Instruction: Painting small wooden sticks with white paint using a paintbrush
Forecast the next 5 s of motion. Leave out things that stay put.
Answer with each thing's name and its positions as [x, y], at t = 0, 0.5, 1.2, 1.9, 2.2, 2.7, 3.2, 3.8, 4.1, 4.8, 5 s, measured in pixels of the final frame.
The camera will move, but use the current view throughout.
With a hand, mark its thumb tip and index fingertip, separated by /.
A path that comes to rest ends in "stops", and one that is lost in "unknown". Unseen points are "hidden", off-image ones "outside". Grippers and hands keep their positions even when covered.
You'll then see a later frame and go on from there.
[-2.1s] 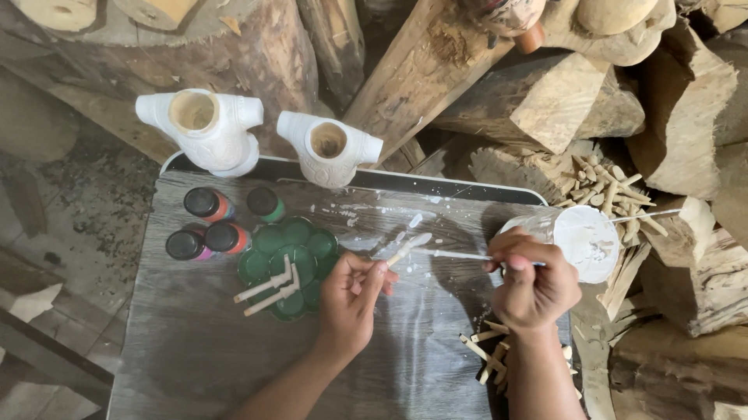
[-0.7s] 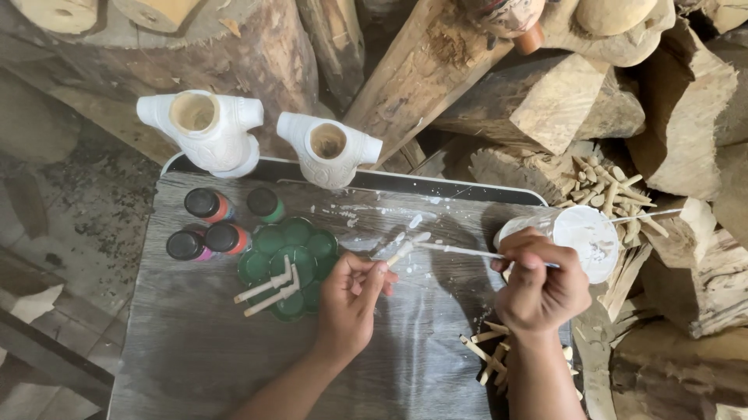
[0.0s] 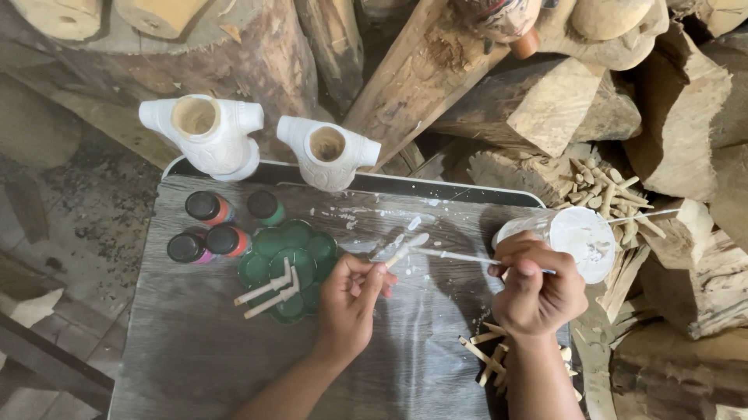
thin paintbrush with blue handle: [479, 259] [479, 257] [465, 251] [464, 257] [459, 262] [467, 258] [454, 270] [459, 269] [465, 267] [464, 263] [470, 254]
right hand: [530, 265]/[515, 266] [525, 262]/[512, 261] [504, 244]/[487, 253] [503, 251]/[488, 260] [497, 261]/[481, 265] [513, 257]/[496, 263] [489, 280]/[473, 276] [503, 268]/[486, 277] [511, 270]/[493, 279] [511, 266]/[493, 273] [520, 260]/[498, 263]

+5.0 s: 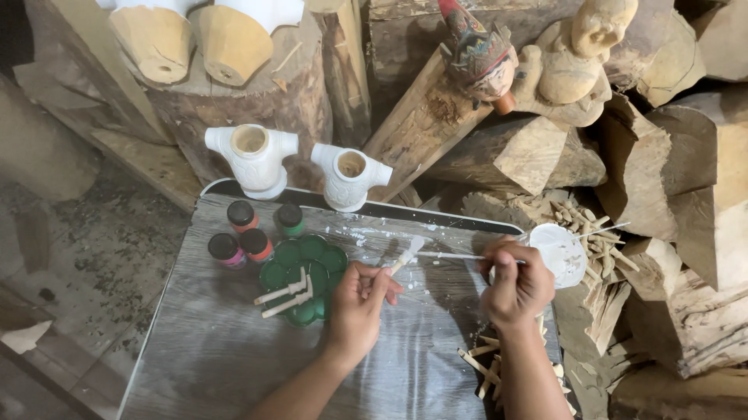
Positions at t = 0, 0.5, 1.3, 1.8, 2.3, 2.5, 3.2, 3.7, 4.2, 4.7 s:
right hand: [509, 258]/[492, 265] [490, 256]/[476, 261] [505, 256]/[491, 260] [491, 259]/[477, 265] [496, 262]/[481, 269] [507, 255]/[493, 260] [497, 265]/[482, 274] [500, 254]/[484, 258] [493, 252]/[478, 259] [506, 269]/[491, 271]

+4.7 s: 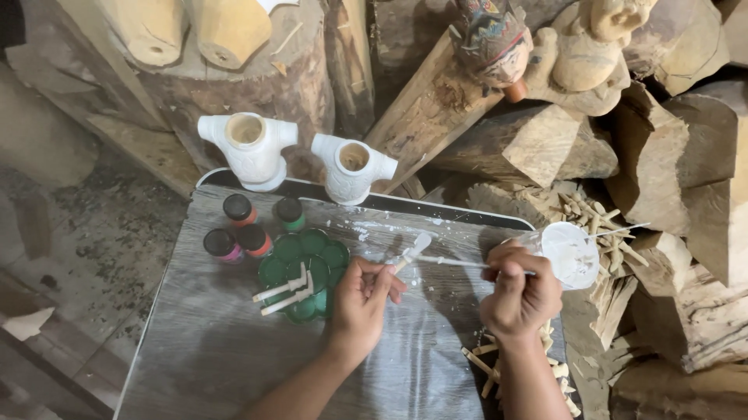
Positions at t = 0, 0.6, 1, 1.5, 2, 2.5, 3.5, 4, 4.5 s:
thin paintbrush with blue handle: [473, 265] [478, 263] [470, 268] [470, 267] [467, 267] [467, 268] [496, 274] [647, 269] [596, 249]
left hand: [391, 271]/[388, 275] [388, 271]/[388, 276] [388, 271]/[386, 274] [388, 271]/[387, 275] [389, 271]/[386, 274] [389, 273]/[387, 275] [384, 272]/[385, 276] [387, 274]/[395, 262] [392, 275]/[394, 268]
right hand: [515, 270]/[499, 269] [521, 265]/[505, 269] [510, 271]/[494, 274] [516, 273]/[496, 273] [506, 272]/[492, 272] [507, 273]/[490, 276] [547, 278]/[528, 286] outside/[721, 307] [608, 240]/[594, 250]

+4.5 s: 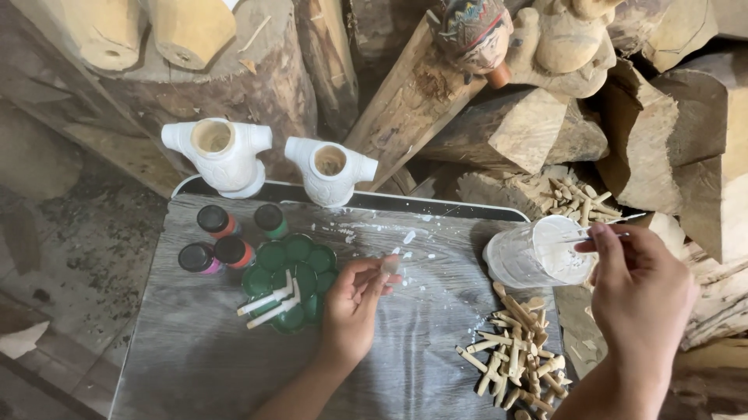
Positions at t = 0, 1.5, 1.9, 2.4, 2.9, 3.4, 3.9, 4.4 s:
thin paintbrush with blue handle: [589, 238] [622, 230] [622, 225] [625, 227] [612, 233] [475, 244] [464, 247] [457, 259]
right hand: [601, 228]/[587, 240] [646, 217]/[634, 223] [639, 215]/[633, 221] [659, 212]/[644, 232] [726, 237]/[687, 239] [528, 230]/[509, 241] [515, 233]/[496, 242] [495, 260]/[485, 259]

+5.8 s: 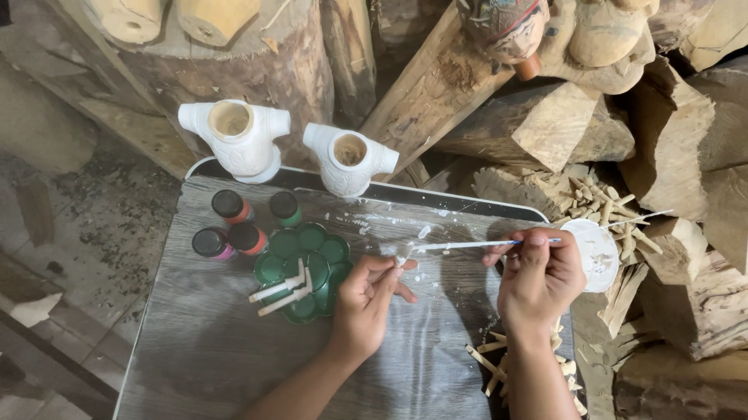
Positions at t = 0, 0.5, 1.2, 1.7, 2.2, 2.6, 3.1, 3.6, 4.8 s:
thin paintbrush with blue handle: [485, 244] [516, 284] [470, 290] [486, 282] [485, 261] [484, 250] [485, 245] [483, 259] [488, 261]
right hand: [538, 234]/[524, 243] [593, 321]/[580, 310] [513, 319]/[507, 313] [545, 301]/[528, 299] [540, 259]/[525, 265] [542, 241]/[525, 249] [543, 238]/[525, 247] [535, 260]/[521, 261] [540, 268]/[527, 270]

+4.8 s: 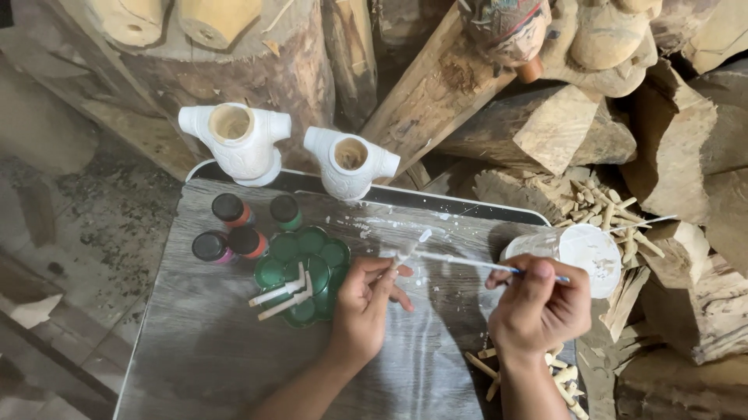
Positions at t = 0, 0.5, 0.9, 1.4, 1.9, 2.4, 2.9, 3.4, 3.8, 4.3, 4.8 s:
thin paintbrush with blue handle: [489, 266] [475, 296] [470, 296] [478, 303] [473, 298] [485, 286] [490, 273] [488, 262] [484, 264] [484, 262] [486, 269]
right hand: [542, 273]/[528, 275] [521, 321]/[504, 310] [511, 323]/[502, 314] [522, 334]/[507, 322] [515, 327]/[501, 315] [534, 307]/[521, 309] [542, 289]/[528, 286] [543, 266]/[531, 266] [537, 268]/[525, 271] [536, 265]/[525, 267] [539, 272]/[526, 278]

